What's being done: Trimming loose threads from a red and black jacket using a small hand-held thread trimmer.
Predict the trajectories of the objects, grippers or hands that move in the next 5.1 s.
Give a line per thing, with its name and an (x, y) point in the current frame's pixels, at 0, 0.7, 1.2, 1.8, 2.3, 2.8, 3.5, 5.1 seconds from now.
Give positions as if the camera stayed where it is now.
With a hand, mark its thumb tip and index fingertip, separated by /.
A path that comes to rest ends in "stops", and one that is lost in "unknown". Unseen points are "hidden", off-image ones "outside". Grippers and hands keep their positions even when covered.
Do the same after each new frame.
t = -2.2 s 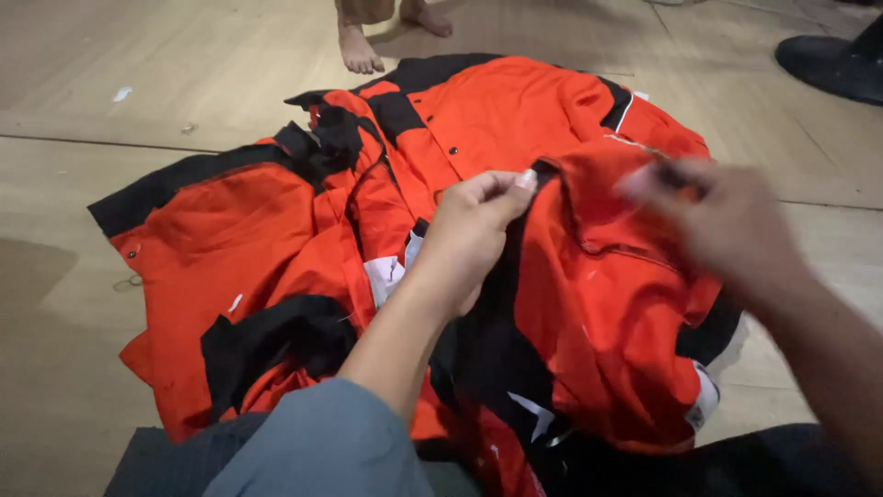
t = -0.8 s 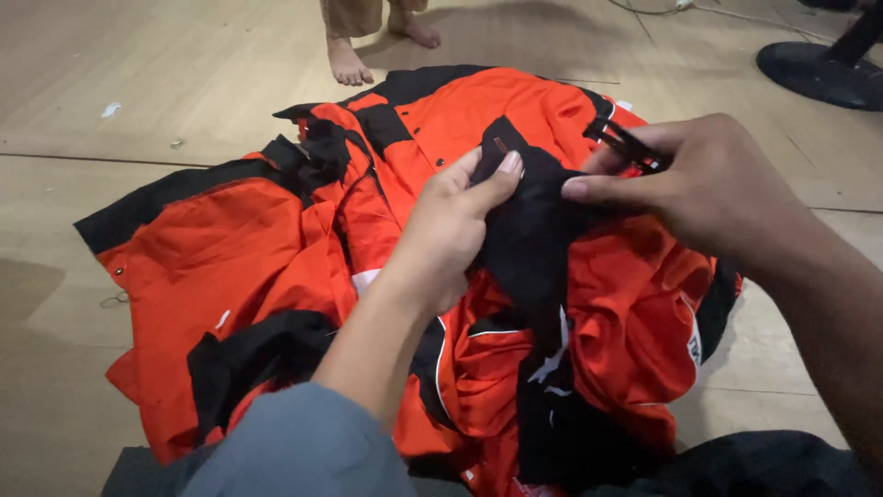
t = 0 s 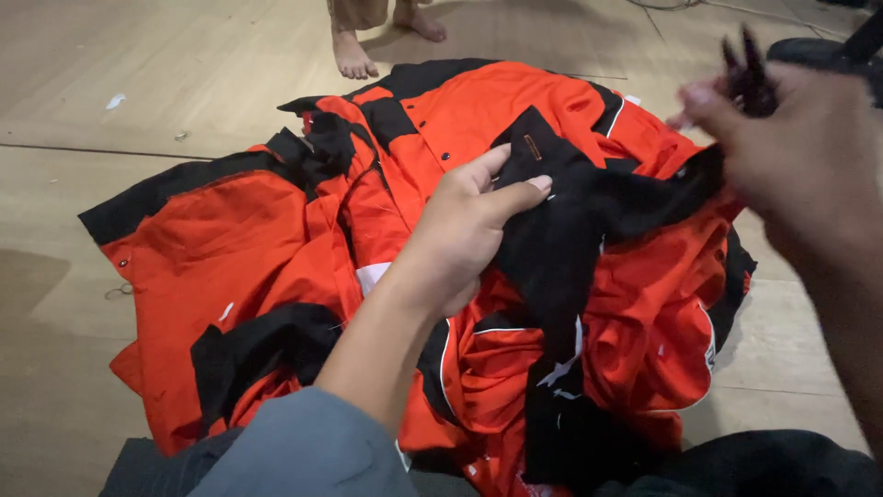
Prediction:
red and black jacket: (586, 297) (597, 308) (613, 317) (646, 301) (613, 329) (634, 330) (638, 334) (627, 328)
small black thread trimmer: (751, 83) (701, 111) (794, 152) outside (734, 171) (725, 139) (763, 141) (715, 156)
left hand: (534, 190)/(527, 149) (590, 155)/(572, 122) (584, 201)/(579, 206) (615, 153)/(598, 195) (548, 151)/(538, 179) (516, 113)/(519, 144) (565, 138)/(558, 175) (578, 181)/(540, 215)
right hand: (698, 97)/(694, 104) (690, 128)/(654, 137) (797, 174)/(774, 165) (822, 70)/(834, 76) (704, 205)/(705, 195) (674, 172)/(652, 175) (711, 168)/(686, 168) (662, 188)/(678, 204)

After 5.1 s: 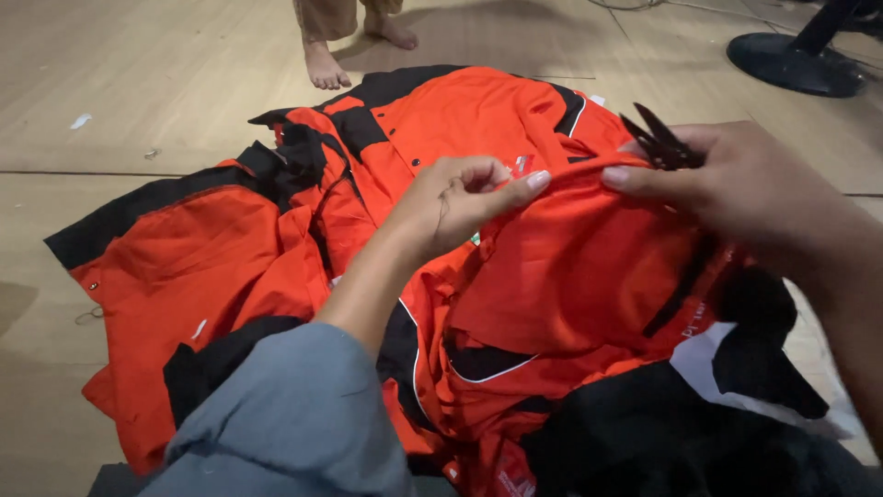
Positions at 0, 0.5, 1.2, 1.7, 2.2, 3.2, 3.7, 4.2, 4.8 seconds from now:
red and black jacket: (593, 318) (629, 283) (605, 318) (593, 340) (590, 335) (580, 328) (591, 329) (588, 321) (594, 322)
small black thread trimmer: (666, 148) (706, 146) (762, 143) (683, 149) (676, 161) (743, 145) (671, 186) (710, 206) (694, 151)
left hand: (537, 177)/(506, 212) (536, 153)/(527, 161) (507, 244)/(448, 221) (535, 220)/(527, 171) (504, 190)/(478, 133) (433, 191)/(399, 152) (636, 289)/(592, 287) (530, 206)/(529, 232) (680, 236)/(624, 114)
right hand: (619, 181)/(636, 195) (782, 159)/(783, 124) (696, 193)/(688, 182) (624, 197)/(619, 183) (629, 183)/(627, 193) (691, 183)/(704, 190) (636, 213)/(675, 235) (677, 228)/(666, 246) (708, 142)/(687, 226)

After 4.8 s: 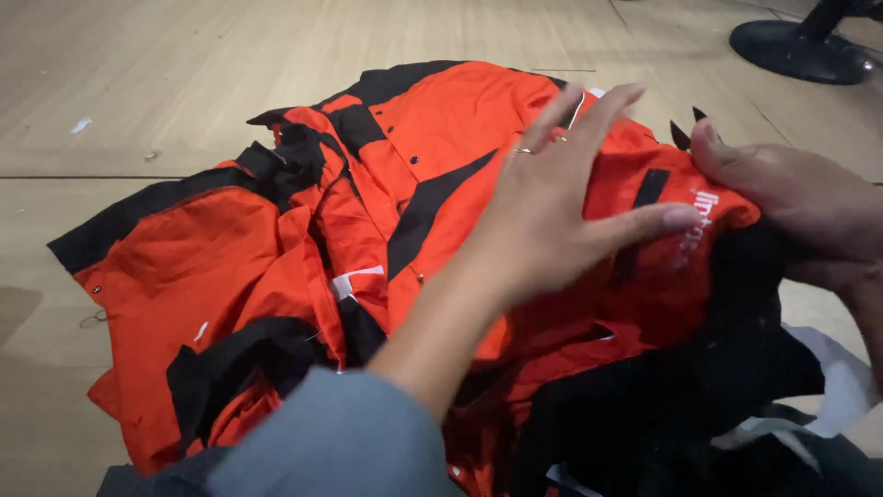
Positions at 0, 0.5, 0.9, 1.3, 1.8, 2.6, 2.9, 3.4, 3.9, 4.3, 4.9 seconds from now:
red and black jacket: (593, 311) (583, 307) (566, 307) (564, 309) (575, 313) (590, 348) (562, 352) (556, 383) (561, 396) (552, 386) (544, 395)
small black thread trimmer: (694, 134) (714, 90) (620, 200) (610, 193) (671, 168) (724, 219) (737, 240) (703, 266) (725, 272) (691, 291) (692, 280)
left hand: (676, 219)/(618, 96) (601, 183)/(604, 207) (549, 168)/(562, 210) (550, 175)/(559, 214) (540, 171)/(572, 187) (612, 306)/(629, 312) (519, 236)/(556, 253) (602, 337)/(612, 349) (573, 296)/(585, 346) (511, 269)/(530, 281) (615, 344)/(586, 306)
right hand: (708, 124)/(689, 211) (716, 107)/(685, 139) (617, 216)/(622, 197) (617, 201)/(625, 199) (630, 170)/(619, 184) (697, 236)/(674, 239) (653, 263)/(665, 263) (660, 280)/(657, 266) (674, 277)/(651, 295) (614, 362)/(637, 273) (626, 362)/(617, 284)

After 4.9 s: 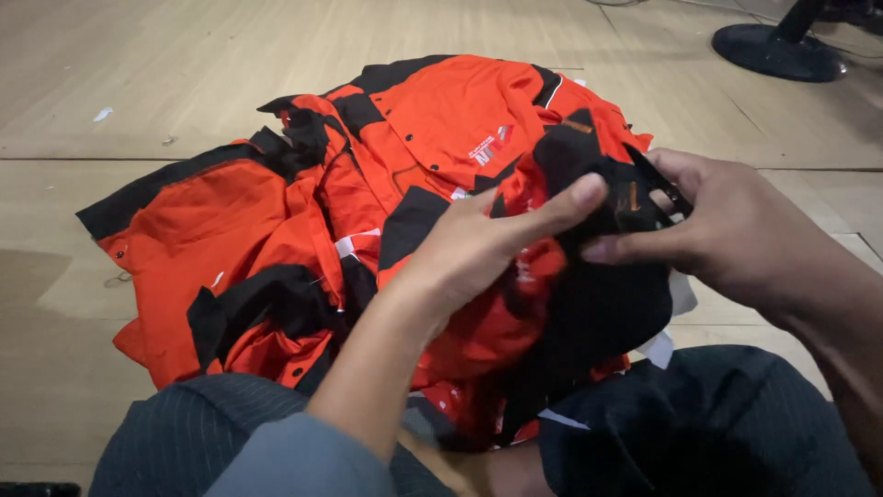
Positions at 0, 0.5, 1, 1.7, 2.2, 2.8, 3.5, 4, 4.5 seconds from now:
small black thread trimmer: (662, 186) (698, 155) (724, 114) (637, 219) (648, 208) (632, 217) (730, 104) (619, 153) (645, 152)
left hand: (586, 202)/(569, 211) (544, 174)/(558, 178) (537, 180)/(550, 206) (521, 179)/(523, 184) (516, 186)/(518, 184) (515, 183)/(520, 187) (514, 180)/(507, 176) (520, 178)/(516, 174) (553, 175)/(512, 154)
right hand: (604, 262)/(599, 201) (610, 225)/(625, 162) (673, 122)/(668, 152) (582, 186)/(607, 199) (592, 172)/(614, 187) (575, 195)/(592, 205) (676, 121)/(663, 139) (580, 172)/(584, 163) (600, 183)/(589, 187)

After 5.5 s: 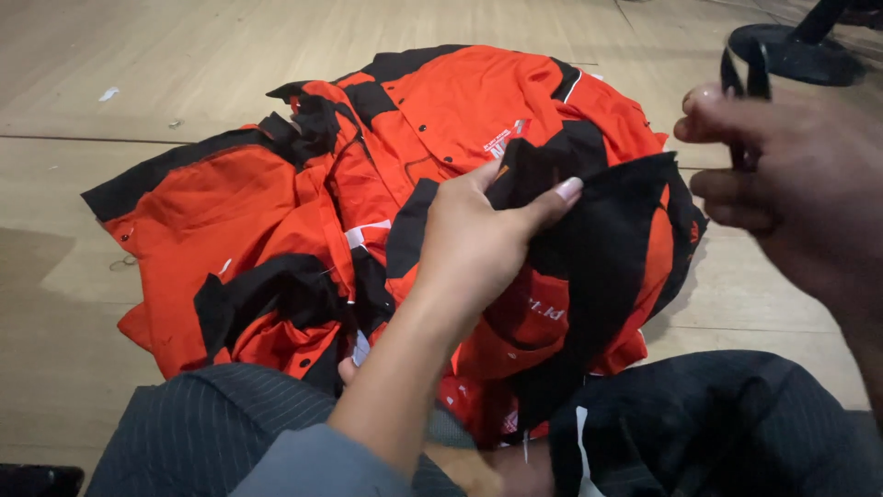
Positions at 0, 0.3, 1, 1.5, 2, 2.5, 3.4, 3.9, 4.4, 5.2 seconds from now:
red and black jacket: (545, 290) (540, 290) (537, 292) (538, 294) (542, 281) (532, 283) (510, 268) (528, 259) (533, 271) (530, 283)
small black thread trimmer: (746, 104) (619, 168) (599, 180) (670, 141) (719, 123) (716, 143) (557, 192) (590, 106) (651, 78) (673, 121)
left hand: (564, 194)/(553, 187) (562, 185)/(541, 171) (571, 201)/(572, 161) (573, 196)/(557, 167) (542, 189)/(524, 160) (462, 172)/(455, 150) (459, 130)/(457, 79) (561, 226)/(528, 220) (542, 118)/(529, 182) (516, 182)/(522, 188)
right hand: (700, 100)/(684, 127) (636, 152)/(610, 231) (621, 169)/(643, 250) (621, 171)/(622, 174) (636, 189)/(646, 181) (661, 176)/(668, 179) (514, 215)/(539, 187) (545, 130)/(572, 171) (613, 98)/(606, 114) (629, 133)/(622, 157)

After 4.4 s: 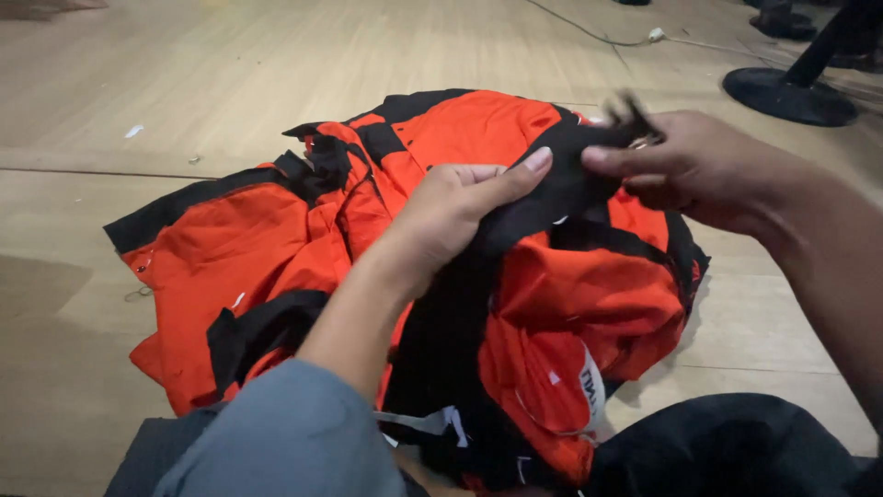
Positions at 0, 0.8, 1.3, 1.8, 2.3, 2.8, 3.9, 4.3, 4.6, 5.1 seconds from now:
red and black jacket: (531, 304) (529, 315) (534, 316) (538, 314) (547, 313) (541, 306) (523, 315) stops
small black thread trimmer: (637, 127) (659, 166) (633, 144) (684, 144) (657, 249) (647, 253) (694, 128) (617, 175) (707, 126) (658, 202)
left hand: (535, 165)/(525, 222) (513, 222)/(520, 226) (493, 150)/(524, 172) (471, 204)/(478, 199) (519, 240)/(533, 227) (505, 197)/(531, 196) (528, 215)/(528, 230) (528, 218)/(535, 217) stops
right hand: (603, 145)/(599, 158) (619, 175)/(614, 197) (575, 182)/(584, 165) (642, 172)/(641, 173) (622, 162)/(627, 182) (623, 167)/(644, 182) (636, 132)/(621, 153) (560, 212)/(564, 207) (667, 130)/(668, 156) (618, 214)/(617, 204)

